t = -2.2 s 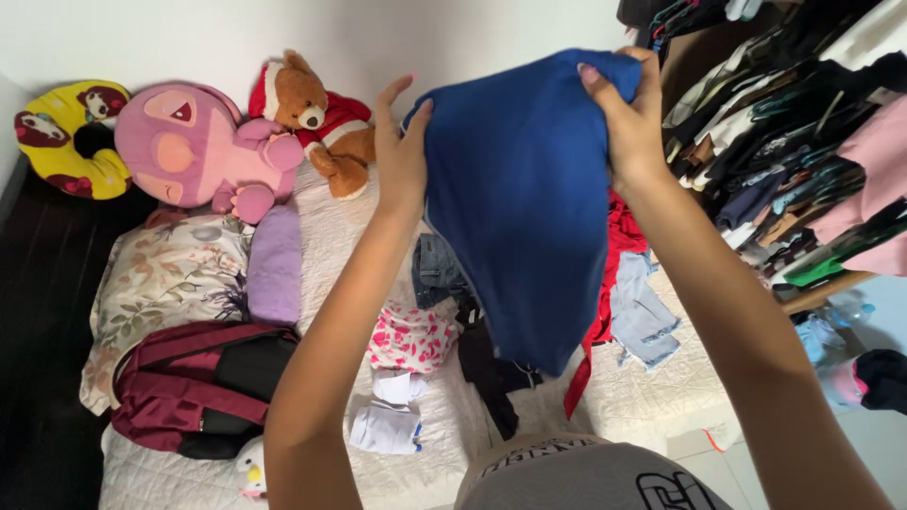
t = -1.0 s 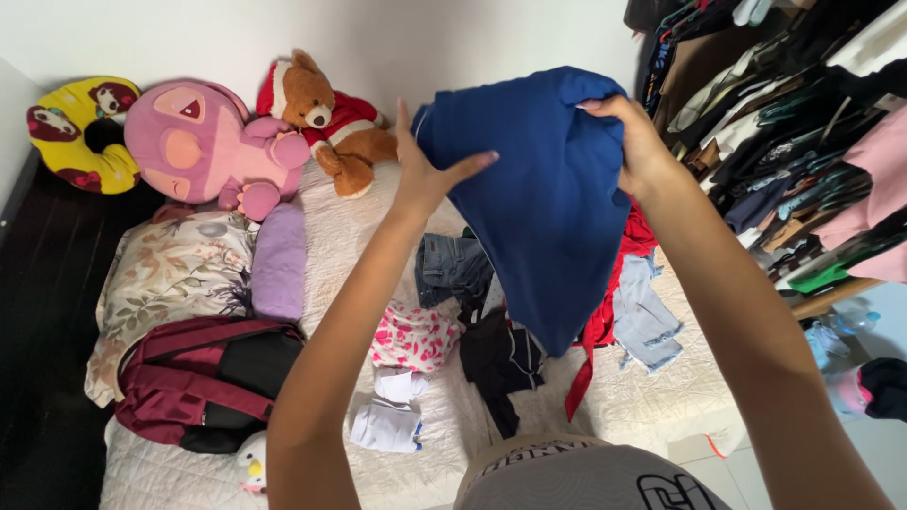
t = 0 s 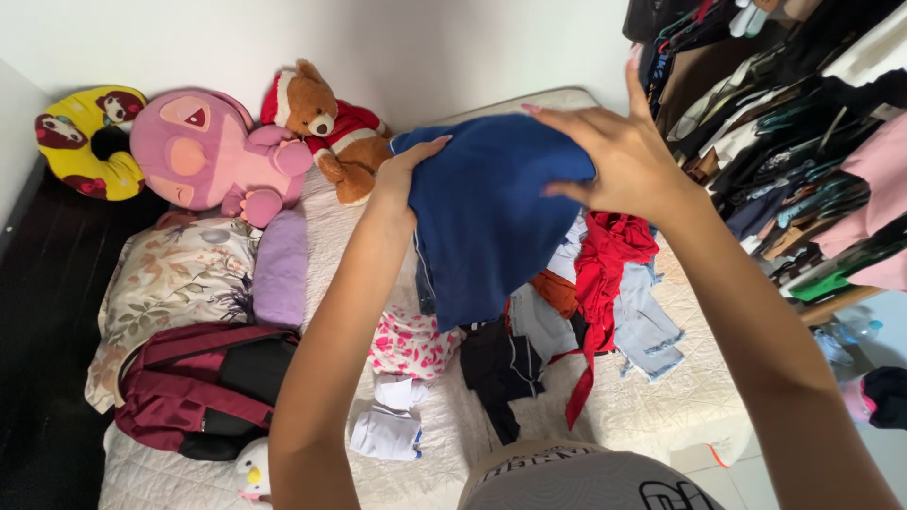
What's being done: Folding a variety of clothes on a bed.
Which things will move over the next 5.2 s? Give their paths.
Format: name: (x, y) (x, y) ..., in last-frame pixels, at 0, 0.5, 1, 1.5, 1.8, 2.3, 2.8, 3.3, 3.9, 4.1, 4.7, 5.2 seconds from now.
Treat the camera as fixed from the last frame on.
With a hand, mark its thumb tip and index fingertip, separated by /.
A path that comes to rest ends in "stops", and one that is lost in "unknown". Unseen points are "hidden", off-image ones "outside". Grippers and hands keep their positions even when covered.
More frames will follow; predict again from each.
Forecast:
blue garment with white piping: (490, 210) (508, 212) (509, 215) (490, 211) (512, 196) (511, 207) (514, 235) (510, 190) (477, 200) (477, 202) (484, 191) (467, 222)
left hand: (438, 141)/(449, 139) (483, 173)/(398, 91) (449, 144)/(421, 133) (430, 141)/(408, 117) (464, 157)/(357, 102) (445, 147)/(407, 122) (446, 169)/(415, 146) (471, 183)/(434, 155) (438, 166)/(409, 147) (437, 162)/(412, 149) (453, 186)/(416, 163) (428, 192)/(400, 171)
right hand: (550, 200)/(534, 112) (576, 147)/(567, 129) (622, 93)/(586, 86) (562, 175)/(579, 149) (578, 139)/(575, 123) (592, 165)/(638, 70) (574, 163)/(578, 158) (581, 165)/(587, 142) (537, 255)/(514, 153) (542, 204)/(526, 158) (560, 191)/(540, 163) (498, 248)/(492, 190)

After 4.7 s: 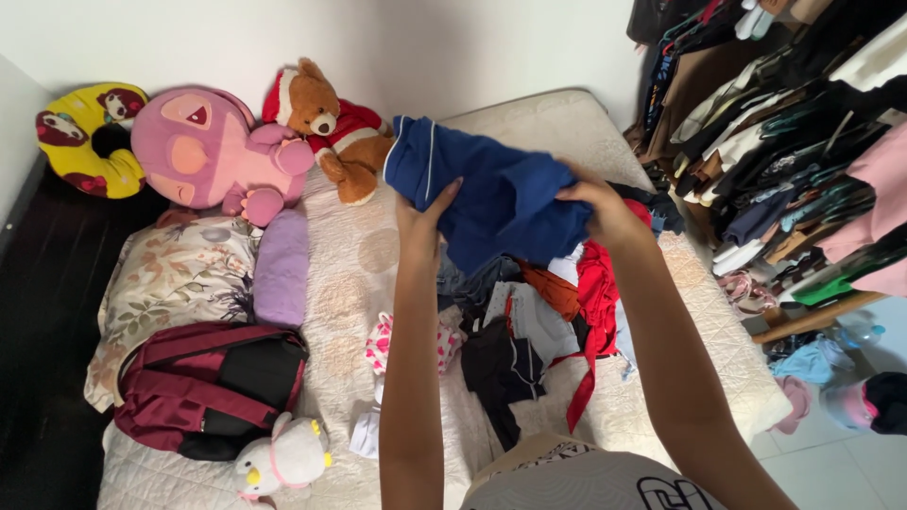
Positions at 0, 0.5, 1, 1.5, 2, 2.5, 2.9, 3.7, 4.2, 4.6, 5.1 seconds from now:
blue garment with white piping: (489, 191) (471, 223) (425, 290) (396, 341) (403, 293) (432, 292) (424, 316) (409, 299) stops
blue denim shorts: (465, 279) (465, 279) (465, 279) (465, 279) (466, 245) (483, 255) (498, 253) (590, 260) (640, 197) stops
pile of mixed clothes: (564, 283) (564, 283) (564, 283) (564, 283) (564, 283) (564, 283) (564, 283) (564, 283) (564, 283) (559, 245) (564, 235)
left hand: (457, 187)/(420, 164) (432, 192)/(405, 172) (359, 309)/(375, 289) (376, 350)/(367, 343) (387, 302)/(386, 300) (417, 297)/(418, 295) (412, 319)/(410, 317) (523, 296)/(505, 288) (520, 346)/(502, 339) (532, 348)/(530, 345) (565, 310)/(574, 313)
right hand: (565, 192)/(544, 164) (502, 249)/(496, 191) (455, 300)/(427, 257) (432, 305)/(416, 297) (472, 298)/(469, 273) (497, 308)/(473, 276) (521, 282)/(499, 255) (617, 297)/(640, 268) (607, 342)/(624, 305) (552, 420)/(547, 378) (633, 355)/(602, 334)

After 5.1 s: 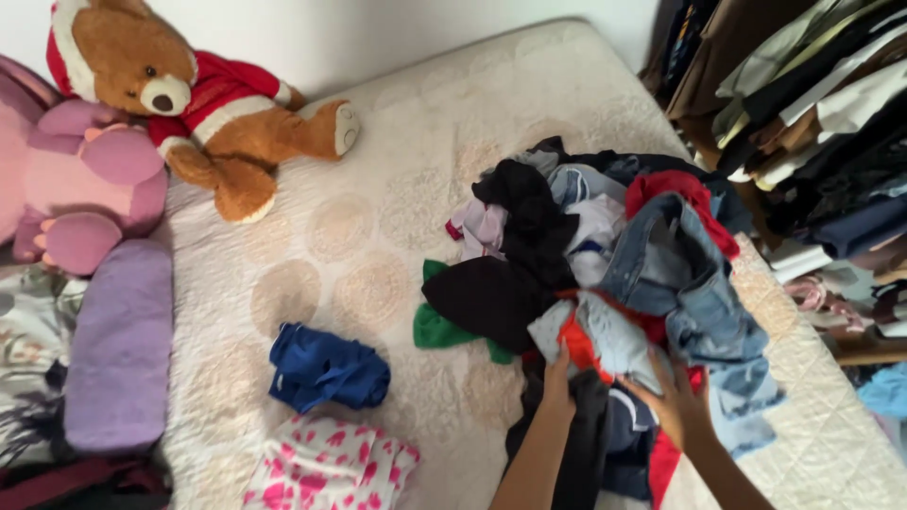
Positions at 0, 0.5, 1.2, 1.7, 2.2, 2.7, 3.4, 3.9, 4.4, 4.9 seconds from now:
black shorts: (574, 439) (574, 439) (545, 426) outside hidden hidden hidden hidden hidden hidden
pile of mixed clothes: (574, 276) (586, 209) (606, 211) stops
left hand: (564, 341)/(574, 337) (563, 275)/(537, 257) (516, 410)/(514, 380) (490, 339)/(492, 320) (471, 379)/(469, 347) (423, 421)/(424, 392) outside/(299, 431) unknown
right hand: (665, 405)/(619, 375) (614, 300)/(588, 274) (560, 378)/(551, 370) (646, 312)/(641, 308) (705, 440)/(679, 388) (732, 457)/(704, 425) (889, 345)/(764, 320) outside/(709, 494) outside outside

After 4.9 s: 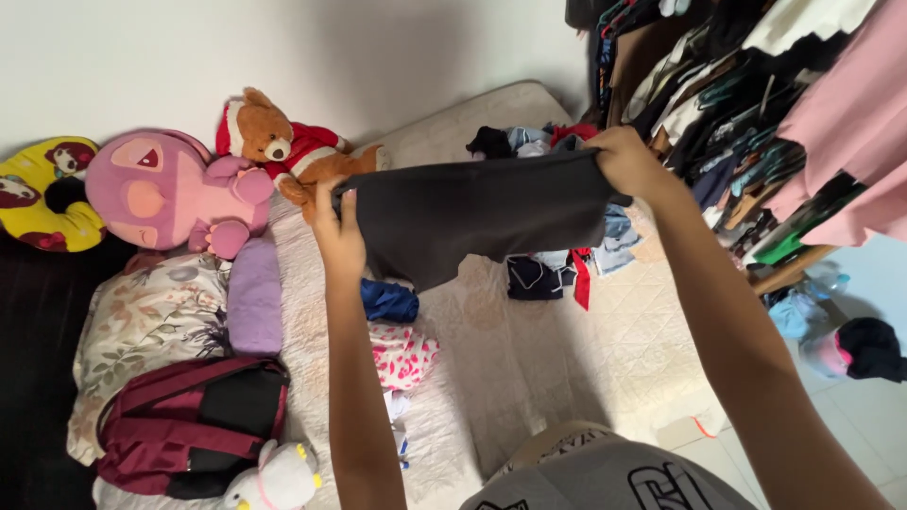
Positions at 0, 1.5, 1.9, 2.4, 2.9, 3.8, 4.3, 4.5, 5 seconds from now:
black shorts: (468, 215) (472, 230) (477, 234) (458, 232) (471, 226) (481, 269) (488, 262) (493, 256) (502, 252)
left hand: (351, 190)/(346, 181) (330, 252)/(378, 248) (378, 237)/(357, 204) (371, 246)/(327, 179) (330, 205)/(326, 201) (492, 223)/(479, 202) (441, 227)/(448, 205) (432, 229)/(431, 198) (435, 217)/(410, 201)
right hand: (603, 159)/(582, 153) (556, 178)/(527, 181) (563, 185)/(575, 133) (574, 171)/(567, 139) (585, 156)/(590, 143) (519, 181)/(489, 214) (523, 232)/(529, 214) (529, 223)/(534, 211) (537, 196)/(547, 146)

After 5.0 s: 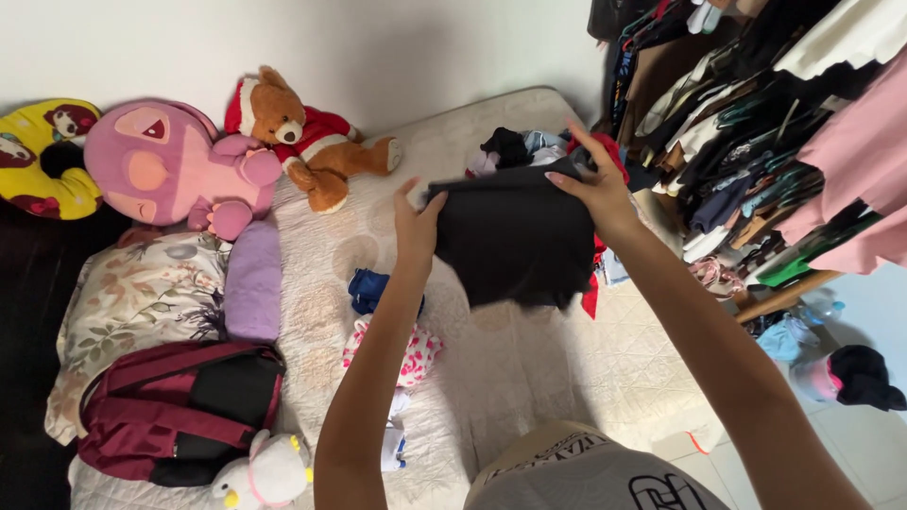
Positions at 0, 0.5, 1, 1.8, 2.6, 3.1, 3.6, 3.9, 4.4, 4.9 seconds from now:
black shorts: (510, 237) (497, 218) (522, 243) (501, 234) (493, 233) (500, 243) (485, 258) (481, 265) (477, 227) (473, 225)
left hand: (444, 196)/(418, 179) (446, 218)/(457, 204) (473, 219)/(466, 208) (467, 234)/(452, 210) (436, 213)/(445, 202) (468, 239)/(454, 221) (441, 226)/(446, 221) (436, 231)/(445, 233) (402, 221)/(416, 219) (487, 266)/(479, 236)
right hand: (553, 181)/(567, 130) (551, 212)/(545, 199) (577, 182)/(576, 164) (547, 211)/(547, 193) (539, 213)/(542, 195) (546, 209)/(530, 203) (522, 240)/(509, 214) (511, 243)/(492, 213) (504, 260)/(505, 238) (480, 246)/(486, 226)

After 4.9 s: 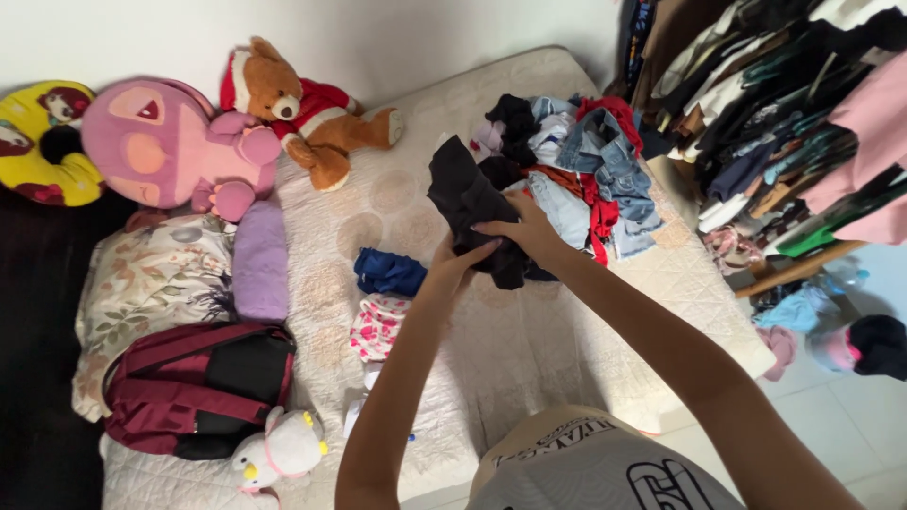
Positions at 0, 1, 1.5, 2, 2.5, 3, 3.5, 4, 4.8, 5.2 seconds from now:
black shorts: (473, 205) (449, 251) (462, 293) (454, 266) (448, 294) stops
navy shorts with white trim: (541, 269) (541, 269) (541, 269) (550, 260) (501, 237) (489, 215) (523, 259) (508, 235) (532, 221) (541, 228)
left hand: (490, 248)/(481, 215) (453, 263)/(446, 254) (465, 303)/(455, 300) (462, 291)/(446, 274) (501, 251)/(493, 243) (444, 220)/(449, 213) (503, 195)/(504, 181) (489, 188)/(486, 182) (453, 172)/(449, 169) (428, 172)/(429, 167)
right hand: (482, 227)/(488, 204) (555, 244)/(555, 245) (552, 283)/(554, 288) (562, 268)/(562, 268) (515, 258)/(521, 230) (515, 194)/(518, 170) (539, 214)/(512, 180) (520, 193)/(532, 146) (610, 134)/(597, 135) (613, 115)/(604, 118)

